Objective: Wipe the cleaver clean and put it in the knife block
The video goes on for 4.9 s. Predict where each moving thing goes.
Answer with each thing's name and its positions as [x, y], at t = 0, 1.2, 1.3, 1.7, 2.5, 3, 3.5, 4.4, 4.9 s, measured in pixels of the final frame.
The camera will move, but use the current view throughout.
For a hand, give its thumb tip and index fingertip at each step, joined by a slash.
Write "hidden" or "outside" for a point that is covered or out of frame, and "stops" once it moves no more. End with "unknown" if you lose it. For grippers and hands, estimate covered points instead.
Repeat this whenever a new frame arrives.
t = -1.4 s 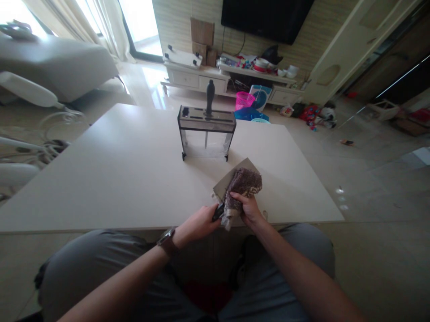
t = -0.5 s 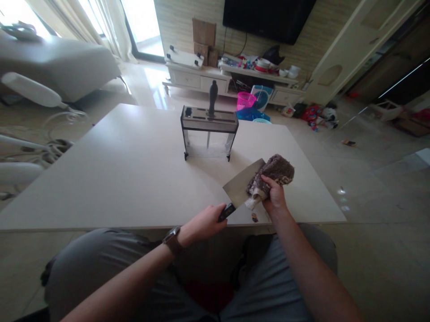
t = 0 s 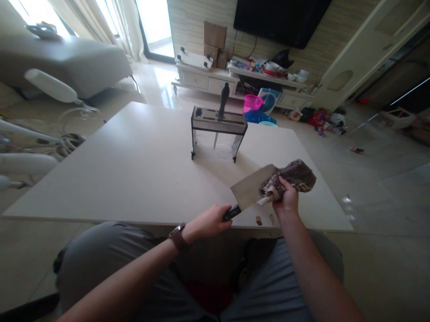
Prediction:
steel cleaver with black handle: [249, 190] [248, 190] [249, 190] [242, 186] [250, 190] [238, 187] [241, 186] [231, 184] [245, 189]
brown and beige patterned cloth: [290, 178] [288, 177] [292, 178] [284, 179] [296, 178] [258, 184] [265, 182] [243, 193] [283, 179]
right hand: [277, 177]/[281, 177] [275, 178]/[278, 175] [280, 177]/[282, 174] [271, 178]/[274, 176] [282, 176]/[285, 174] [248, 188]/[250, 185] [255, 184]/[257, 181] [232, 198]/[235, 193] [270, 178]/[273, 175]

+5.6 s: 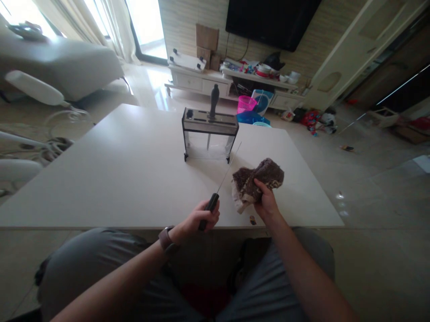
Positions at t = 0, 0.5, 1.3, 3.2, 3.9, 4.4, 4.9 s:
steel cleaver with black handle: [224, 177] [226, 175] [231, 181] [236, 178] [271, 156] [263, 157] [232, 165]
brown and beige patterned cloth: [256, 181] [247, 186] [246, 188] [250, 188] [231, 190] [235, 191] [213, 185]
left hand: [215, 221]/[212, 215] [207, 218]/[205, 213] [226, 211]/[217, 217] [237, 227]/[223, 233] [216, 177]/[214, 180] [229, 180]/[230, 181] [203, 178]/[210, 174]
right hand: [252, 181]/[255, 177] [241, 187]/[239, 183] [238, 190]/[242, 184] [223, 216]/[213, 215] [269, 183]/[269, 188] [269, 183]/[272, 189] [245, 191]/[249, 195]

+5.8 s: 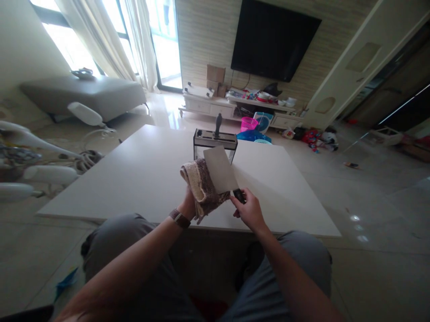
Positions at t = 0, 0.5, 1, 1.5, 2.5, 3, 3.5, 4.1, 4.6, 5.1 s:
steel cleaver with black handle: [222, 173] [216, 177] [216, 176] [216, 186] [207, 193] [212, 185] [208, 193] [215, 183] [214, 186] [210, 196]
brown and beige patterned cloth: [201, 187] [196, 191] [194, 189] [196, 184] [178, 175] [183, 179] [182, 177] [190, 184] [197, 185] [181, 179]
left hand: [201, 170]/[214, 172] [184, 174]/[204, 172] [195, 176]/[206, 177] [199, 177]/[201, 177] [177, 167]/[184, 167] [180, 169]/[187, 170] [180, 169]/[186, 169] [189, 174]/[195, 175] [201, 182]/[201, 181] [183, 173]/[187, 173]
right hand: [230, 196]/[235, 198] [222, 199]/[229, 199] [223, 200]/[231, 201] [222, 207]/[223, 204] [217, 207]/[220, 207] [223, 203]/[226, 207] [219, 208]/[220, 208] [225, 202]/[228, 206] [221, 206]/[223, 207] [223, 208]/[224, 207]

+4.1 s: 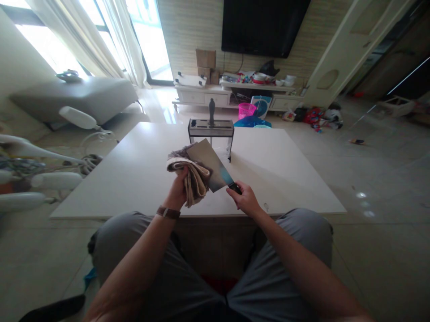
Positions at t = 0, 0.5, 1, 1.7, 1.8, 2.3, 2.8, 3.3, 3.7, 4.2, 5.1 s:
steel cleaver with black handle: [214, 171] [214, 174] [210, 184] [212, 185] [212, 183] [210, 166] [214, 165] [218, 166] [214, 166] stops
brown and beige patterned cloth: [189, 174] [197, 175] [179, 170] [185, 171] [187, 172] [199, 180] [208, 188] [198, 180] [209, 190] stops
left hand: [187, 164]/[193, 165] [200, 171]/[200, 170] [181, 164]/[185, 164] [185, 165]/[190, 166] [189, 166]/[193, 167] [205, 174]/[201, 172] [216, 185]/[211, 180] [205, 176]/[200, 174] [219, 188]/[214, 184] [216, 187]/[209, 179] [217, 188]/[211, 183]

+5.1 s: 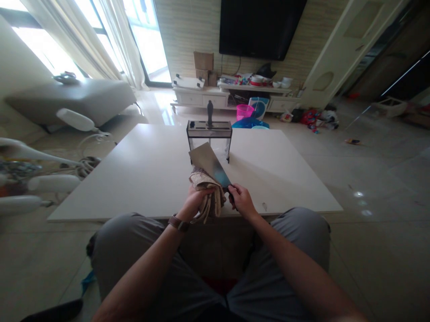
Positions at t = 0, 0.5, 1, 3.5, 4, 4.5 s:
steel cleaver with black handle: [211, 166] [210, 168] [208, 172] [208, 187] [207, 171] [209, 166]
brown and beige patterned cloth: [206, 190] [205, 189] [193, 182] hidden [195, 184] [208, 191]
left hand: [215, 189]/[210, 183] [212, 185]/[206, 180] [199, 177]/[194, 174] unknown
right hand: [228, 186]/[227, 193] [225, 188]/[227, 196] [223, 189]/[224, 195] [221, 194]/[223, 198] [222, 192]/[224, 196] [228, 187]/[228, 194]

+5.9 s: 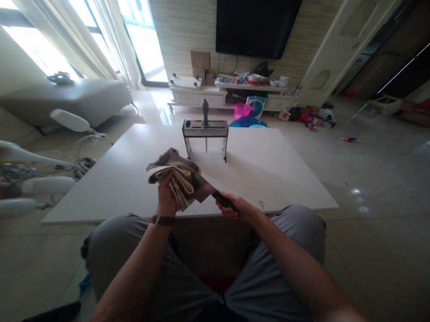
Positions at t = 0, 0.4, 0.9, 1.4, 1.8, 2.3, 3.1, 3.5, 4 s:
steel cleaver with black handle: [202, 188] [203, 171] [208, 176] [201, 182] [201, 183] [204, 182] [202, 170] stops
brown and beige patterned cloth: [175, 176] [173, 175] [186, 178] [168, 174] [164, 175] [177, 179] [198, 192] [197, 191] [201, 194]
left hand: [172, 171]/[177, 169] [161, 169]/[170, 166] [187, 174]/[188, 175] [169, 168]/[174, 168] [164, 167]/[170, 167] [179, 173]/[182, 172] [203, 183]/[202, 182] [204, 183]/[199, 180] [209, 187]/[205, 185]
right hand: [218, 191]/[219, 206] [224, 190]/[220, 196] [214, 200]/[219, 198] [213, 204]/[215, 203] [215, 205]/[217, 204] [213, 206]/[216, 205] [216, 201]/[214, 200] [215, 199]/[216, 199] [216, 204]/[216, 201]

